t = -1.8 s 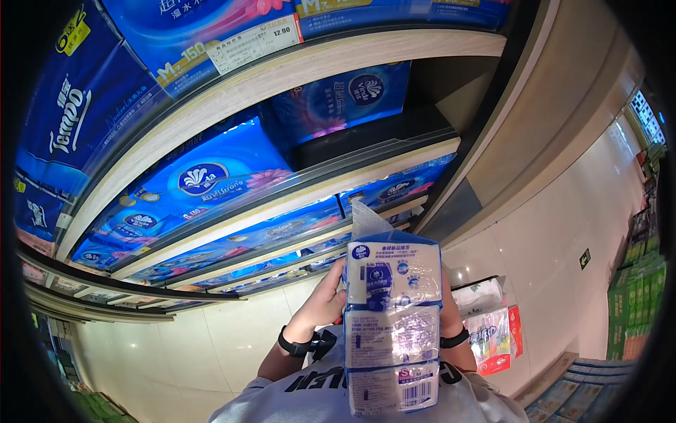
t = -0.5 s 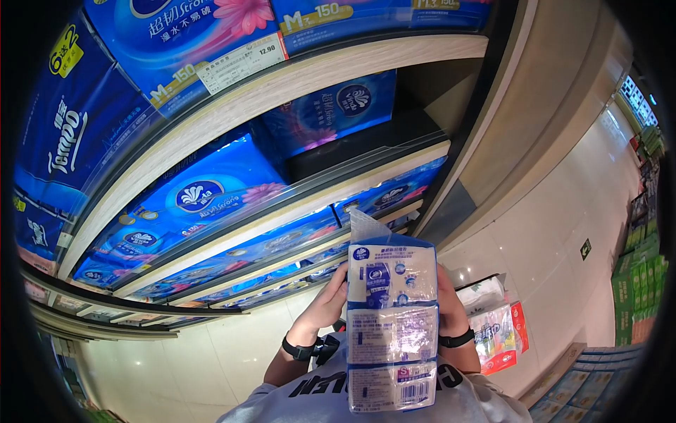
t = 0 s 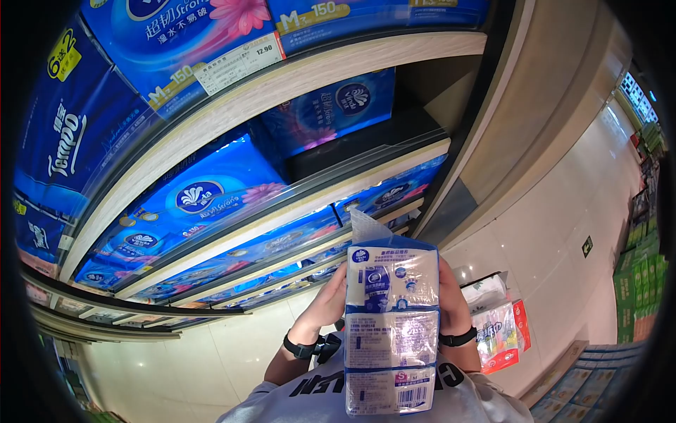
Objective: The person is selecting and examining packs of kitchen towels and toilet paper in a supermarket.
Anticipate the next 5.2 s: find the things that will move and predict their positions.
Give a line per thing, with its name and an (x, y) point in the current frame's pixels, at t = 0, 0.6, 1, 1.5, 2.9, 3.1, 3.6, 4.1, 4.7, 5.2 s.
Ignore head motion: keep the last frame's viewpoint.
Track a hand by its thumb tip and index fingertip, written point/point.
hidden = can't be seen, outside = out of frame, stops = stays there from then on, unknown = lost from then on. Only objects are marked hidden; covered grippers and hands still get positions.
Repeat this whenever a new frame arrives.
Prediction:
blue Vinda tissue pack: (392, 329) (395, 328) (393, 328) (393, 329) (397, 320) (399, 282) (406, 290) (418, 279) (426, 313) (424, 325)
left hand: (352, 279)/(363, 264) (359, 284)/(364, 263) (361, 289)/(362, 263) (361, 290)/(362, 264) (351, 279)/(356, 262) (341, 271)/(338, 259) (363, 292)/(357, 268) (330, 293)/(330, 271) (370, 382)/(388, 313) (335, 372)/(379, 327)
right hand: (422, 279)/(407, 257) (426, 278)/(412, 257) (426, 279)/(411, 258) (426, 280)/(411, 258) (439, 298)/(415, 262) (483, 314)/(446, 267) (462, 316)/(459, 256) (479, 304)/(468, 272) (445, 295)/(426, 286) (431, 321)/(420, 309)

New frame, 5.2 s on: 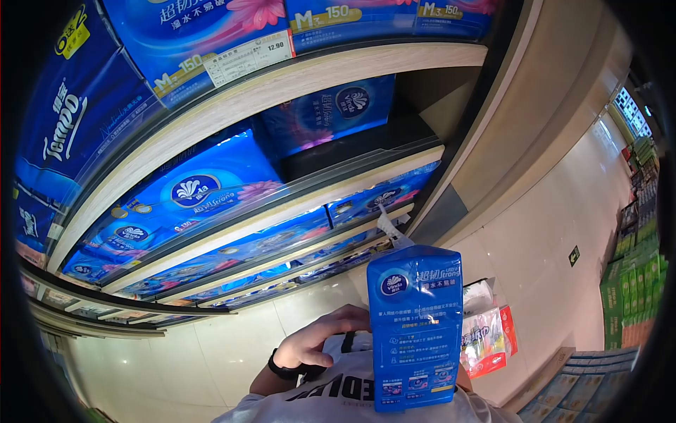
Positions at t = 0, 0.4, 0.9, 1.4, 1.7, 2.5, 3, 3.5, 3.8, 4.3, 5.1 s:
blue Vinda tissue pack: (416, 326) (435, 332) (420, 313) (402, 317) (377, 326) (423, 297) (416, 318) (389, 320) (402, 302) (405, 291) (386, 153)
left hand: (331, 370)/(374, 327) (366, 316)/(370, 291) (351, 302)/(359, 294) (343, 286)/(351, 276) (344, 291)/(354, 287) (329, 308)/(349, 300) (349, 286)/(363, 276) (339, 310)/(356, 310) (354, 323)/(342, 276) (364, 327)/(344, 271) (307, 208)/(296, 187)
right hand: (422, 323)/(409, 311) (416, 345)/(411, 329) (421, 355)/(420, 329) (412, 333)/(414, 300) (406, 312)/(421, 270) (428, 323)/(430, 288) (435, 314)/(437, 270) (422, 303)/(428, 264) (409, 288)/(424, 261) (426, 283)/(436, 256) (442, 183)/(466, 156)

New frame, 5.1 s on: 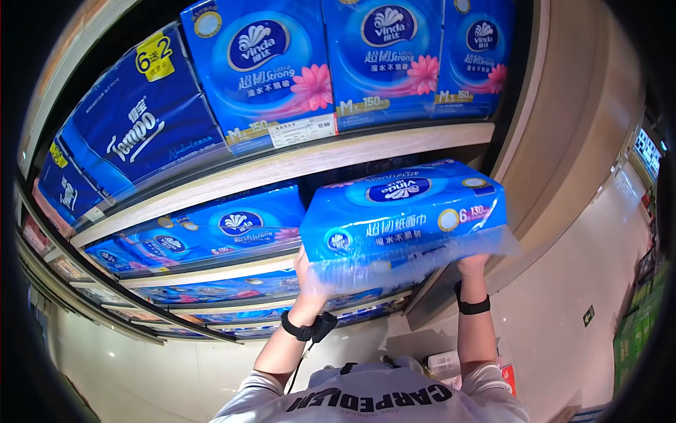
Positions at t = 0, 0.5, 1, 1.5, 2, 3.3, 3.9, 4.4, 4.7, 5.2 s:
blue Vinda tissue pack: (401, 217) (387, 188) (378, 195) (375, 198) stops
blue Vinda tissue pack: (247, 222) (247, 222) (247, 222) (247, 222) (247, 222) (272, 296) (324, 345) (316, 361) (363, 390) (362, 407)
left hand: (333, 254)/(325, 236) (324, 226)/(312, 211) (346, 252)/(332, 226) (300, 265)/(282, 248) (207, 237)/(172, 226) (213, 320)/(209, 301) outside/(232, 366) (270, 414)/(269, 372) outside/(292, 392) (296, 411)/(303, 382)
right hand: (448, 245)/(471, 222) (436, 188)/(442, 176) (422, 166)/(426, 163) (418, 181)/(426, 169) (298, 252)/(303, 220) (304, 295)/(314, 276) (407, 372)/(386, 352) outside/(413, 373) outside/(391, 388) outside/(378, 421)

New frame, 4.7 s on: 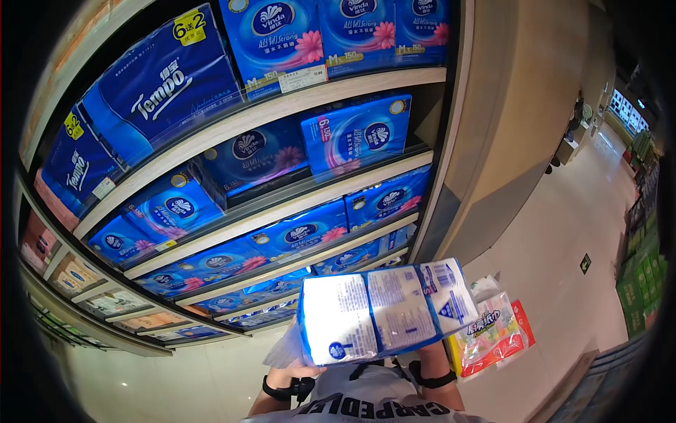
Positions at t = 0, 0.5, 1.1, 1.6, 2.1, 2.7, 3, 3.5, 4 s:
blue Vinda tissue pack: (382, 314) (385, 332) (355, 356) (370, 365) stops
left hand: (317, 361)/(314, 320) (322, 341)/(323, 310) (323, 310)/(330, 293) (324, 303)/(342, 297) (322, 300)/(343, 299) (322, 299)/(342, 298) (322, 300)/(343, 299) (328, 302)/(344, 298) (328, 303)/(344, 299)
right hand: (418, 344)/(409, 307) (411, 373)/(405, 340) (375, 399)/(375, 342) (380, 391)/(380, 333) (381, 382)/(384, 328) (383, 377)/(388, 327) (384, 378)/(390, 328) stops

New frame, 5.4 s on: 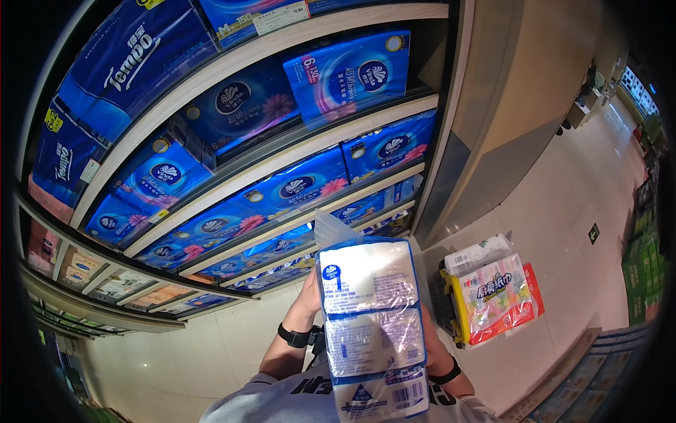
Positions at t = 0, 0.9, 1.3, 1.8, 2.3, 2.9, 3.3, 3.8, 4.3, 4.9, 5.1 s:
blue Vinda tissue pack: (373, 328) (353, 304) (350, 303) (368, 296) (383, 304) (428, 328) (419, 329) (424, 331) (413, 331) (414, 323) (412, 321)
left hand: (326, 264)/(346, 261) (343, 274)/(331, 265) (321, 282)/(313, 268) (306, 289)/(322, 288) (345, 325)/(353, 293) (382, 325)/(385, 313) (377, 326)/(385, 309) (376, 328)/(386, 296) (369, 357)/(367, 289) (380, 341)/(375, 281) (375, 345)/(371, 280)
right hand: (408, 353)/(399, 294) (393, 320)/(403, 277) (384, 317)/(395, 281) (419, 307)/(414, 282) (442, 287)/(417, 282) (445, 295)/(419, 291) (443, 295)/(418, 292) (440, 298)/(416, 295) (435, 294)/(412, 293) stops

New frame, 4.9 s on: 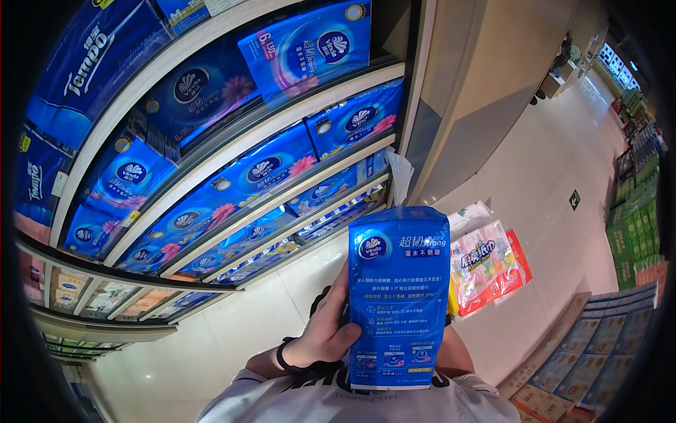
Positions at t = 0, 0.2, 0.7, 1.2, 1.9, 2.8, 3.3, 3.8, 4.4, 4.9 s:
blue Vinda tissue pack: (398, 299) (395, 298) (400, 278) (398, 283) (423, 300) (405, 298) (377, 281) (356, 275) (360, 274) (364, 272)
left hand: (360, 324)/(349, 259) (354, 329)/(344, 257) (364, 344)/(352, 262) (361, 345)/(349, 267) (365, 319)/(371, 268) (317, 270)/(338, 256) (308, 275)/(305, 248) (293, 293)/(283, 258) (295, 311)/(285, 266) (286, 256)/(295, 235)
right hand: (416, 268)/(392, 268) (414, 267)/(391, 267) (414, 268)/(391, 268) (418, 271)/(395, 269) (431, 273)/(407, 268) (461, 282)/(438, 268) (465, 284)/(447, 259) (415, 341)/(429, 262) (445, 298)/(445, 276) (446, 257)/(425, 252)

